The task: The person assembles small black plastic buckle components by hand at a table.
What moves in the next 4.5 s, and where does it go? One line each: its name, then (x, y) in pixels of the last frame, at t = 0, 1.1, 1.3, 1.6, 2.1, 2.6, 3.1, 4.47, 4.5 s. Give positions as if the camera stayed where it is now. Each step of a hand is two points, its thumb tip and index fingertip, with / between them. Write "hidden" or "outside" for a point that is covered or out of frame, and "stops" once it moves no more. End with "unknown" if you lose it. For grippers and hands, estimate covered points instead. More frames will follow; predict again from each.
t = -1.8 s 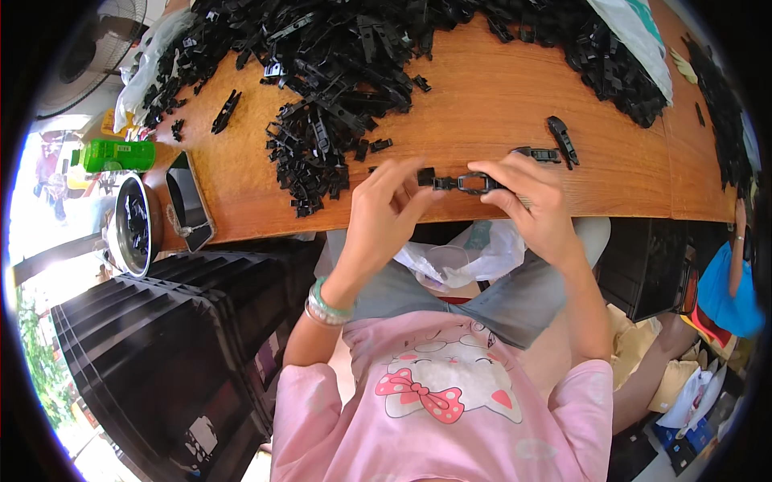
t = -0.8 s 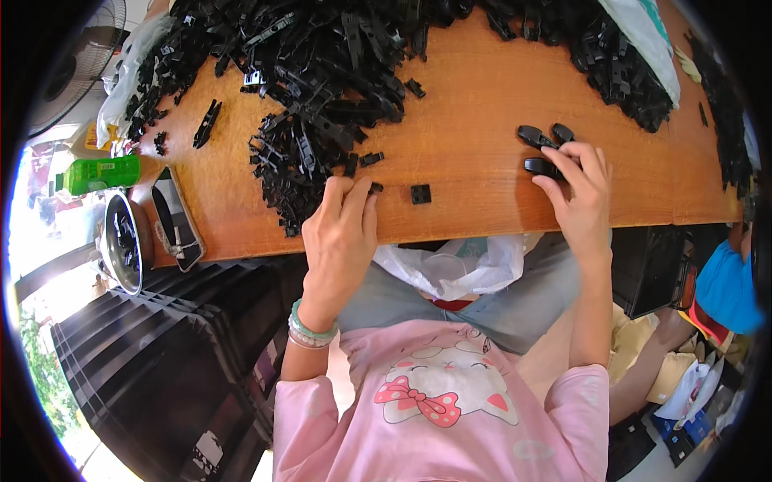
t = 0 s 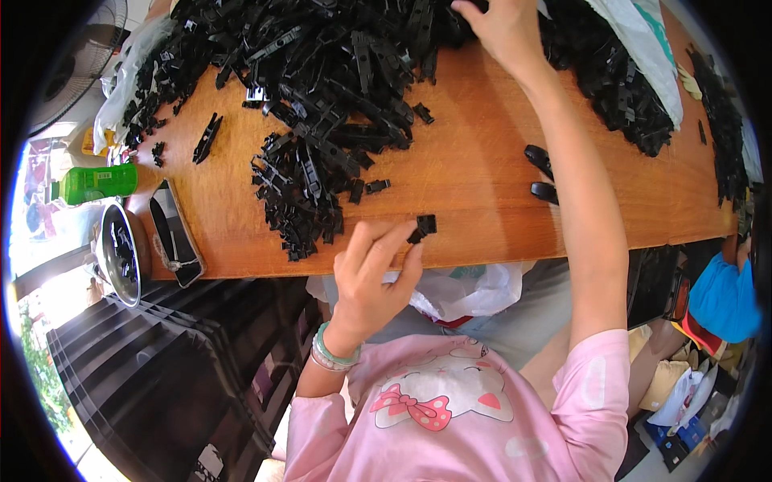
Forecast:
black plastic buckle lever: hidden (448, 229) (449, 226) (447, 228) (477, 239) (484, 276) (492, 277) (529, 199) (529, 199)
small black plastic insert: (414, 236) (425, 228) (425, 225) (427, 226) (445, 236) hidden hidden hidden hidden
small black plastic insert: (378, 186) (378, 186) (378, 186) (378, 186) (378, 186) (378, 186) (378, 186) (403, 204) (403, 203)
left hand: (410, 246)/(409, 225) (428, 242)/(429, 219) (427, 239)/(428, 216) (427, 243)/(428, 219) (431, 247)/(430, 225) (470, 291)/(471, 280) (475, 276)/(474, 286) (406, 218)/(400, 201) (405, 215)/(399, 198)
right hand: (457, 2)/outside (464, 245)/(459, 219) (467, 239)/(459, 211) (472, 240)/(459, 215) (482, 256)/(469, 220) (486, 285)/(470, 259) (491, 293)/(489, 258) outside outside

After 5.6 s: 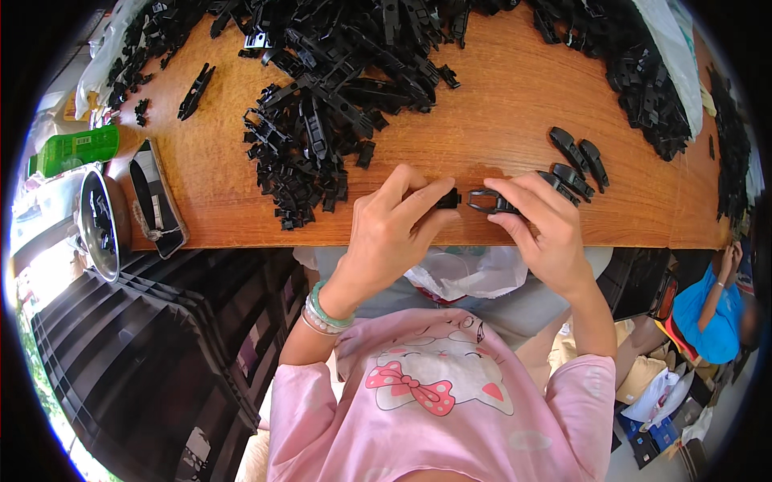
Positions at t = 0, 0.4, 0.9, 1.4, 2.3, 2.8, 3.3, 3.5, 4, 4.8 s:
black plastic buckle lever: (492, 201) (477, 206) (490, 215) (482, 249) (490, 230) hidden hidden hidden hidden hidden
black plastic buckle lever: hidden hidden hidden hidden hidden (436, 78) (394, 63) (511, 126) (504, 197) (490, 197)
small black plastic insert: (364, 153) (364, 153) (364, 153) (364, 153) (364, 153) (388, 172) (410, 188) (437, 195) (456, 199) (457, 194)
left hand: (450, 213)/(449, 185) (450, 215)/(454, 191) (448, 216)/(444, 188) (476, 265)/(476, 255) (440, 224)/(429, 221) (389, 175)/(375, 176) (409, 198)/(399, 189) (437, 207)/(427, 193) (463, 209)/(458, 185) (456, 214)/(461, 183)
right hand: (495, 218)/(495, 183) (489, 223)/(488, 196) (492, 232)/(486, 195) (493, 262)/(480, 228) (503, 242)/(497, 210) (426, 80)/(428, 70) (383, 72)/(372, 50) (498, 142)/(503, 114) (508, 214)/(508, 180) (504, 218)/(498, 186)

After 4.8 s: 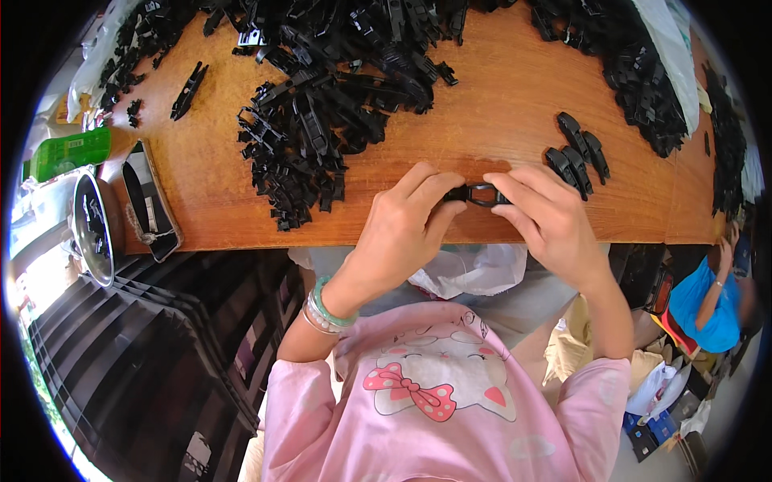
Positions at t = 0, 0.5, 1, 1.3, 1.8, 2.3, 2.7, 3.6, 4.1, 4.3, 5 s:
black plastic buckle lever: (489, 195) (491, 250) (539, 179) (534, 172) (525, 159) stops
black plastic buckle lever: hidden hidden hidden (410, 43) (498, 97) (522, 212) (514, 209) (501, 200) (499, 200) (504, 201) (506, 206)
small black plastic insert: hidden hidden hidden hidden (331, 197) (363, 199) (454, 187) (459, 193) (464, 196) (465, 198) (472, 200)
left hand: (455, 212)/(460, 182) (484, 266)/(482, 256) (367, 206)/(361, 203) (307, 221)/(300, 219) (336, 217)/(330, 200) (363, 209)/(357, 191) (452, 193)/(448, 181) (457, 203)/(461, 180) (457, 205)/(465, 182) (458, 205)/(467, 184) (464, 210)/(474, 188)
right hand: (503, 216)/(498, 184) (501, 265)/(493, 227) (524, 177)/(524, 152) (392, 46)/(400, 32) (488, 109)/(497, 84) (511, 215)/(521, 191) (507, 218)/(513, 189) (503, 218)/(506, 184) (507, 219)/(504, 184) (510, 221)/(507, 185) (512, 228)/(504, 187)

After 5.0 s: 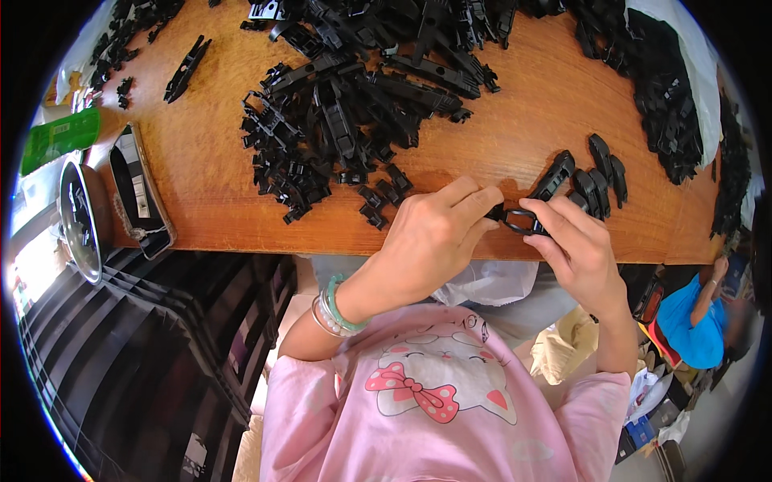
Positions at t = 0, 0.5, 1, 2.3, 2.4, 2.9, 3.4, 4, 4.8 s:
black plastic buckle lever: (527, 222) (530, 224) (519, 215) (500, 289) (503, 299) (496, 287) (496, 278) (500, 259) (501, 275)
black plastic buckle base: hidden hidden hidden hidden hidden hidden hidden (576, 237) (533, 286)
left hand: (484, 222)/(498, 202) (490, 224)/(499, 203) (482, 217)/(497, 193) (495, 311)/(497, 302) (494, 316)/(498, 309) (497, 295)/(499, 286) (483, 287)/(479, 276) (486, 266)/(477, 274) (527, 286)/(521, 285)
right hand: (529, 244)/(528, 203) (532, 245)/(531, 203) (526, 235)/(531, 215) (505, 297)/(505, 273) (508, 302)/(507, 281) (506, 304)/(505, 277) (611, 57)/(607, 50) (592, 249)/(571, 199) (509, 288)/(538, 270)

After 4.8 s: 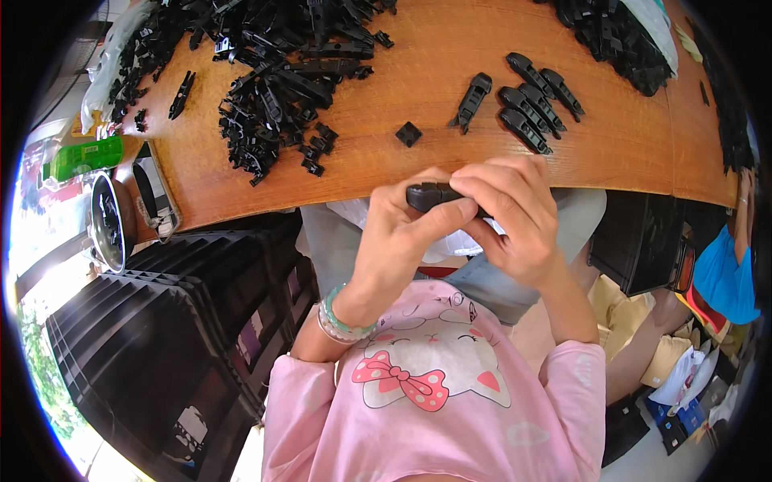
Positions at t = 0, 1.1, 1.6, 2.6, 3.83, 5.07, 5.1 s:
black plastic buckle lever: (523, 130) (523, 130) (523, 130) (523, 130) (523, 130) (516, 149) (515, 149)
black plastic buckle lever: (472, 100) (467, 86) (459, 183) (484, 197) (538, 176) hidden hidden
bunch of black buckle bases: hidden (579, 42) (566, 59) (560, 55) stops
black plastic buckle base: hidden hidden hidden (611, 112) (612, 98) (604, 93) (602, 93)
black plastic buckle base: hidden hidden hidden (603, 96) (593, 76) stops
left hand: (466, 203)/(464, 207) (462, 104)/(440, 99) (456, 196)/(441, 169) (484, 199)/(472, 196) (521, 159)/(520, 181) (502, 157)/(502, 132) (503, 160)/(500, 134)
right hand: (456, 215)/(461, 177) (589, 57)/(593, 56) (589, 78)/(585, 63) (610, 125)/(620, 111) (545, 202)/(560, 170) (599, 92)/(602, 84) (598, 93)/(599, 84)

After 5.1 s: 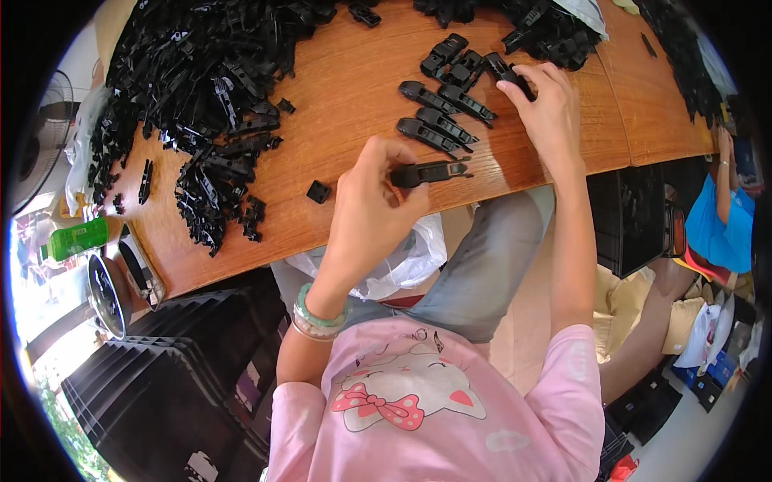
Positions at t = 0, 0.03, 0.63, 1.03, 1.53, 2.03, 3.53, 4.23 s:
black plastic buckle lever: (428, 136) (428, 136) (428, 136) (428, 136) (428, 136) (428, 136) (444, 185) (409, 242)
black plastic buckle lever: (427, 174) (424, 174) (418, 183) (423, 174) (418, 199) (405, 253) hidden hidden
black plastic buckle base: (516, 82) (514, 82) (501, 87) (533, 113) (454, 206) (429, 253) hidden hidden
black plastic buckle base: (498, 66) (498, 66) (498, 66) (498, 66) (498, 66) (498, 66) (481, 190) (437, 245)
left hand: (417, 185)/(411, 160) (417, 188)/(409, 163) (398, 178)/(405, 163) (393, 167)/(400, 155) (449, 205)/(449, 202) (380, 126)/(380, 135) (422, 171)/(426, 165) (393, 131)/(393, 144)
right hand: (519, 82)/(520, 72) (518, 83)/(518, 73) (513, 95)/(506, 73) (525, 148)/(530, 119) (466, 220)/(455, 187) (431, 262)/(417, 241) (448, 212)/(467, 175) (427, 251)/(425, 230)

